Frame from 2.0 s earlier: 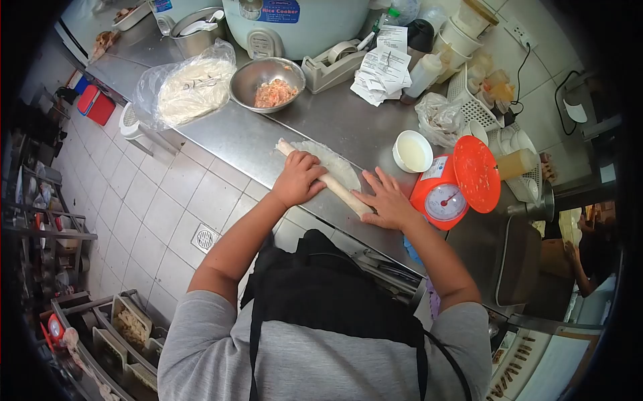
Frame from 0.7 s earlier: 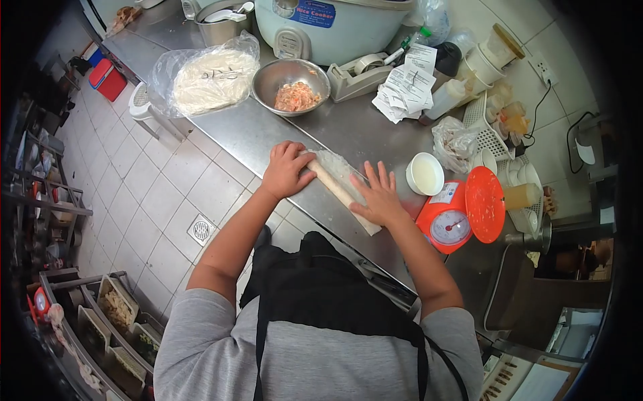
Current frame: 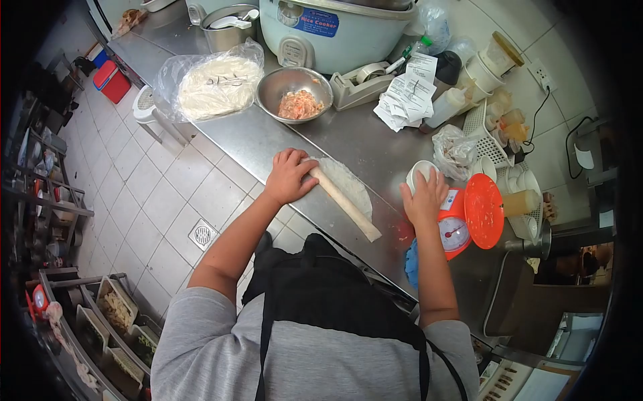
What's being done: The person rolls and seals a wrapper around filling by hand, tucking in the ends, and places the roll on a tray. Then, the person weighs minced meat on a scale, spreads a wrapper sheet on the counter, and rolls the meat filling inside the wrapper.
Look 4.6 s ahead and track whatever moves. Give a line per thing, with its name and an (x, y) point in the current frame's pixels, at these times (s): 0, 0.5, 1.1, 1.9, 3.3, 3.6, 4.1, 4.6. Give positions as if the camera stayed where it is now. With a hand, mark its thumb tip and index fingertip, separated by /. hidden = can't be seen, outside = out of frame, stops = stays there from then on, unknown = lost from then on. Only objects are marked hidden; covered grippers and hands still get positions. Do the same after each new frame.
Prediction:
long spring roll: (335, 193) (331, 190) (330, 188) (341, 198) (353, 182) (356, 180) (351, 183) (340, 193)
left hand: (315, 180)/(315, 164) (314, 181)/(310, 162) (314, 181)/(310, 159) (318, 188)/(324, 175) (341, 172)/(345, 168) (348, 179)/(354, 173) (343, 180)/(349, 174) (347, 157)/(348, 169)
right hand: (398, 190)/(412, 175) (333, 190)/(338, 163) (334, 200)/(330, 168) (354, 215)/(369, 184) (360, 190)/(361, 186) (365, 184)/(365, 185) (350, 194)/(358, 184) (336, 200)/(342, 192)

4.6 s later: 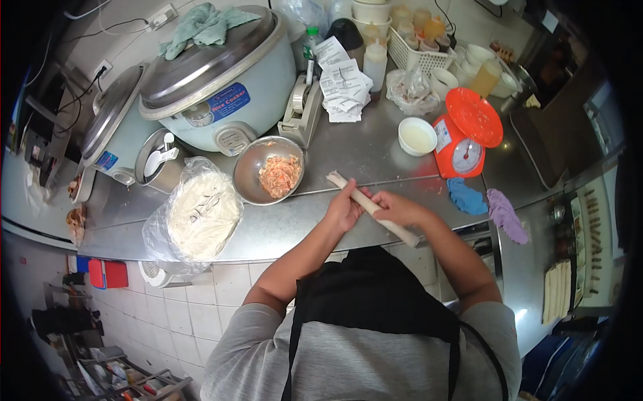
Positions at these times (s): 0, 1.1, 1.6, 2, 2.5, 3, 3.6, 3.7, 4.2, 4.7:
long spring roll: (371, 208) (400, 165) (405, 175) (406, 179) (401, 182) (402, 176) (407, 170) stops
left hand: (350, 179)/(359, 185) (420, 162)/(416, 158) (424, 166)/(424, 163) (427, 167)/(424, 168) (424, 175)/(420, 173) (422, 171)/(417, 170) (425, 174)/(419, 169) (422, 175)/(417, 170) (423, 177)/(420, 170) (419, 167)/(414, 158)
right hand: (374, 216)/(371, 205) (426, 170)/(409, 150) (434, 178)/(423, 153) (437, 184)/(423, 160) (440, 179)/(431, 152) (431, 174)/(419, 163) (427, 172)/(425, 165) (423, 172)/(420, 162) (429, 170)/(426, 165) (420, 164)/(423, 154)

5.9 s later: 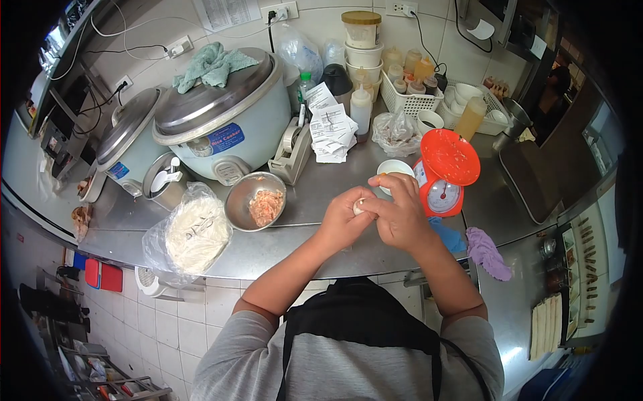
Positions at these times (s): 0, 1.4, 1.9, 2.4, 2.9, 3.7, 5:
long spring roll: (358, 209) (317, 213) (301, 216) (293, 217) (305, 220) (295, 211) (494, 286)
left hand: (374, 209)/(374, 205) (333, 219)/(350, 201) (322, 223)/(322, 214) (316, 218)/(320, 211) (317, 225)/(319, 212) (313, 213)/(312, 204) (462, 223)/(469, 229)
right hand: (381, 209)/(365, 201) (328, 191)/(325, 161) (323, 224)/(307, 210) (323, 225)/(301, 211) (315, 224)/(303, 212) (307, 217)/(299, 210) (490, 308)/(496, 293)

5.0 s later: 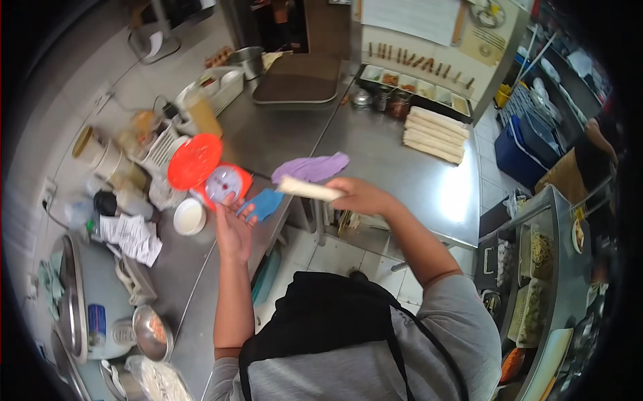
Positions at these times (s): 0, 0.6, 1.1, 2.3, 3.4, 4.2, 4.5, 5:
long spring roll: (313, 190) (440, 134) (437, 135) hidden hidden hidden hidden hidden
portion of minced meat: hidden hidden hidden (155, 334) (141, 328) (187, 161) (189, 158) (194, 155)
left hand: (215, 201)/(236, 193) (323, 170)/(328, 171) (293, 195)/(296, 195) (169, 349)/(159, 350) (135, 350)/(126, 351) (175, 351)/(170, 349) (191, 347)/(187, 347) (190, 348)/(186, 348)
right hand: (334, 205)/(325, 190) (428, 139)/(428, 130) (411, 132)/(409, 124) (167, 342)/(156, 317) (145, 329)/(147, 325) (181, 160)/(192, 161) (180, 155)/(189, 144) (177, 134)/(181, 135)

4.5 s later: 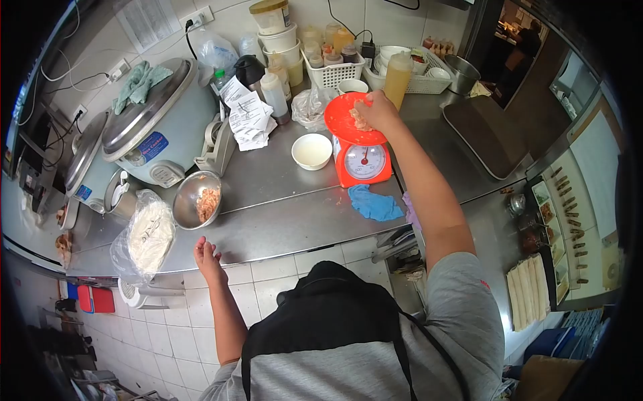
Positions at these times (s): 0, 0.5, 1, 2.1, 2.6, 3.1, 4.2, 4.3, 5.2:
left hand: (206, 242)/(203, 237) (205, 244)/(201, 239) (208, 249)/(205, 245) (206, 251)/(204, 247) (171, 267)/(170, 263) (192, 251)/(189, 246) (222, 263)/(219, 259) (223, 262)/(220, 259) (223, 270)/(221, 267)
right hand: (355, 103)/(371, 100) (371, 86)/(372, 89) (378, 126)/(377, 117) (394, 85)/(392, 93) (373, 64)/(361, 73) (420, 113)/(414, 100) (368, 89)/(375, 108) (369, 84)/(375, 106) (375, 95)/(376, 98)

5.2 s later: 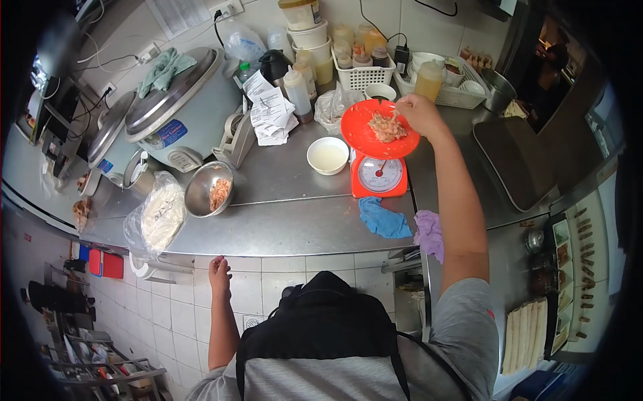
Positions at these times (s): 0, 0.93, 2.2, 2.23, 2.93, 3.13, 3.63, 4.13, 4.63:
round wrapper sheet: hidden hidden (163, 218) (163, 217) (136, 227) (92, 221) (156, 211) (153, 208) (153, 215)
left hand: (224, 260)/(223, 257) (133, 256)/(135, 257) (148, 222)/(146, 221) (148, 222)/(145, 221) (116, 225)/(119, 224) (88, 213)/(90, 212) (169, 220)/(170, 220) (158, 212)/(161, 214) (148, 203)/(155, 202)
right hand: (395, 105)/(398, 108) (199, 178)/(205, 175) (221, 182)/(224, 178) (221, 182)/(225, 178) (229, 177)/(232, 173) (232, 177)/(236, 172) (224, 182)/(228, 176) (210, 180)/(213, 175) (164, 228)/(178, 220)

